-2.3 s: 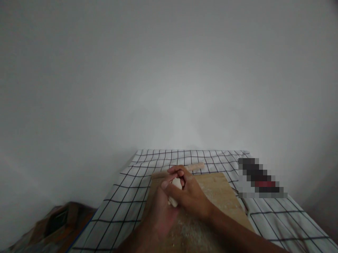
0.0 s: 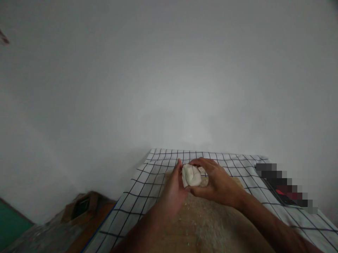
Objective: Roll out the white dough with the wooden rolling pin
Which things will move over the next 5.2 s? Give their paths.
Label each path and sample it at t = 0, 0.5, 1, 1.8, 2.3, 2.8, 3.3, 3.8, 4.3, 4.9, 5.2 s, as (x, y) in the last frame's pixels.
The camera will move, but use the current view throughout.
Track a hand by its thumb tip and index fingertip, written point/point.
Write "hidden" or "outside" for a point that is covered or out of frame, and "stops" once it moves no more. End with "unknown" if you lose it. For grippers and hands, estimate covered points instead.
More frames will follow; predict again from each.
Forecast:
large lump of white dough: (191, 176) (196, 196) (198, 197) (205, 199) stops
wooden rolling pin: (194, 171) (194, 171) (192, 172) (206, 163) (202, 176) (210, 201) (202, 189) (201, 193) (204, 219) (202, 233) (201, 206)
left hand: (179, 160)/(189, 165) (187, 166)/(189, 168) (207, 209)/(209, 193) (190, 165)/(191, 158) (192, 165)/(182, 176) (199, 181)/(191, 193) (192, 175)/(197, 170) (196, 180)/(202, 170) (194, 199)/(202, 185) (192, 207)/(198, 194) unknown
right hand: (191, 189)/(189, 167) (204, 179)/(199, 168) (205, 171)/(205, 171) (211, 168)/(212, 163) (209, 167)/(212, 170) (218, 179)/(231, 197) (218, 179)/(211, 178) (228, 199)/(217, 182) (230, 209)/(220, 194) (227, 209)/(230, 219) (216, 182)/(232, 198)

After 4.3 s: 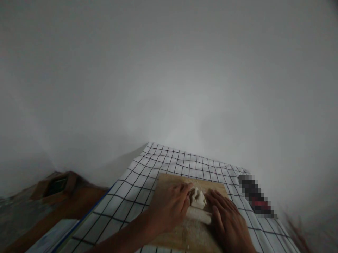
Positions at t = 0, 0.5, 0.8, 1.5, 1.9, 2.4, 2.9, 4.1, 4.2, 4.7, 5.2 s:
wooden rolling pin: (195, 214) (192, 224) (193, 202) (193, 188) (191, 197) (190, 208) (190, 188) (194, 178) (199, 180) (197, 195) (197, 196)
left hand: (188, 197)/(195, 186) (184, 204)/(190, 193) unknown
right hand: (214, 210)/(207, 196) (213, 209)/(213, 218) (208, 186)/(217, 201) (204, 182)/(198, 178) (208, 194)/(202, 186) (208, 198)/(210, 209) (202, 177)/(208, 187) (206, 170)/(211, 184) (212, 173)/(217, 189) (212, 189)/(212, 199) (213, 195)/(207, 185)

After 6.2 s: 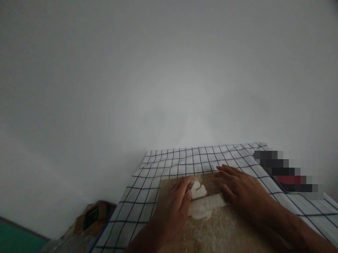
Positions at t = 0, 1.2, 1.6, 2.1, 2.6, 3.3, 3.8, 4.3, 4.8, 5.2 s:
wooden rolling pin: (203, 205) (203, 198) (204, 205) (209, 212) (205, 203) (206, 207) (209, 214) (205, 202) (208, 210) (205, 200)
left hand: (190, 192)/(194, 178) (190, 176)/(195, 170) (192, 192)/(195, 177) (195, 211)/(194, 184) (192, 183)/(192, 169) (191, 189)/(192, 172) (194, 216)/(194, 189) (190, 180)/(193, 170) (193, 204)/(195, 182) (195, 178)/(200, 180)
right hand: (223, 183)/(215, 175) (221, 181)/(217, 181) (222, 185)/(215, 177) (220, 190)/(211, 181) (220, 187)/(212, 178) (219, 186)/(213, 181) (220, 187)/(213, 180) (220, 184)/(213, 178) stops

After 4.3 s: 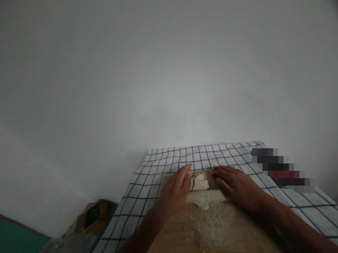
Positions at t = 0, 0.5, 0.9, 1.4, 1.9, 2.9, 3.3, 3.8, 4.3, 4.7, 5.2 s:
large lump of white dough: (200, 190) (200, 190) (200, 190) (200, 190) (200, 190) (212, 202) (203, 191) (188, 180) (211, 198) stops
wooden rolling pin: (204, 196) (207, 203) (204, 194) (206, 195) (216, 168) (215, 165) (215, 165) (215, 164) (216, 165) (216, 165) (214, 168)
small piece of white dough: hidden hidden hidden hidden hidden hidden hidden hidden hidden (187, 191) (174, 194)
left hand: (190, 175)/(193, 167) (193, 198)/(195, 178) (194, 174)/(200, 176) (194, 187)/(197, 174) (177, 170)/(187, 171) (213, 210)/(210, 183) (202, 197)/(203, 174) (188, 176)/(189, 165) (214, 207)/(215, 181) (191, 197)/(193, 181) (177, 191)/(179, 186)
right hand: (218, 179)/(211, 174) (218, 181)/(212, 177) (217, 178)/(211, 176) (218, 175)/(220, 179) (232, 161)/(241, 181) (235, 157)/(242, 178) (236, 157)/(242, 177) (235, 157)/(242, 178) (236, 157)/(243, 177) (235, 158)/(243, 178) (232, 160)/(244, 179)

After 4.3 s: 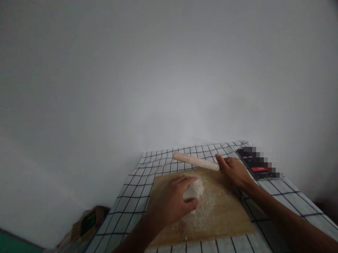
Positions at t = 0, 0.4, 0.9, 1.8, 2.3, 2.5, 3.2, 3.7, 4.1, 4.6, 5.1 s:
wooden rolling pin: (201, 163) (201, 163) (200, 167) (193, 193) (194, 194) (196, 198) (192, 190) (194, 191) (194, 199) (193, 188) (199, 199)
small piece of white dough: hidden (175, 188) (164, 192) (161, 191) stops
left hand: (196, 200)/(198, 178) (177, 193)/(180, 179) (166, 189)/(168, 185) (187, 179)/(192, 173) (188, 179)/(193, 172) (189, 189)/(192, 176) (180, 182)/(185, 187) (181, 181)/(189, 175) (185, 196)/(189, 182) (184, 180)/(189, 184) unknown
right hand: (217, 156)/(225, 173) (216, 156)/(224, 174) (214, 158)/(225, 175) (203, 174)/(212, 187) (204, 176)/(201, 174) (209, 185)/(203, 176) (199, 171)/(210, 178) (201, 172)/(196, 168) (205, 182)/(200, 176) (192, 166)/(193, 169) (206, 179)/(201, 173)

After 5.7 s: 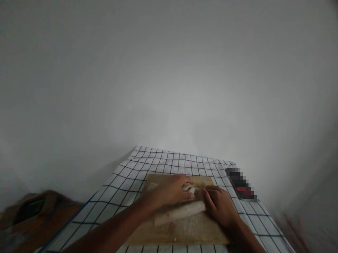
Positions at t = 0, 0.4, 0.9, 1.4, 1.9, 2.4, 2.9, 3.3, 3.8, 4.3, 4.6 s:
large lump of white dough: (190, 191) (187, 196) (188, 200) stops
wooden rolling pin: (184, 212) (189, 213) (186, 206) (186, 206) (187, 213) (187, 203) (187, 197) (187, 202) (186, 209) (187, 189) (187, 186)
left hand: (193, 197)/(194, 187) (189, 188)/(186, 184) (187, 184)/(188, 181) (184, 184)/(186, 182) (184, 197)/(186, 184) (186, 185)/(182, 193) (184, 178)/(185, 185) (183, 186)/(185, 177) (183, 198)/(187, 188) (187, 175)/(181, 183) (188, 173)/(178, 182)
right hand: (204, 191)/(207, 203) (209, 191)/(213, 208) (206, 191)/(207, 206) (207, 197)/(202, 192) (205, 199)/(199, 190) (204, 190)/(207, 205) (202, 183)/(202, 191) (203, 193)/(199, 188) (202, 200)/(197, 195) (195, 172)/(197, 179) (193, 168)/(197, 176)

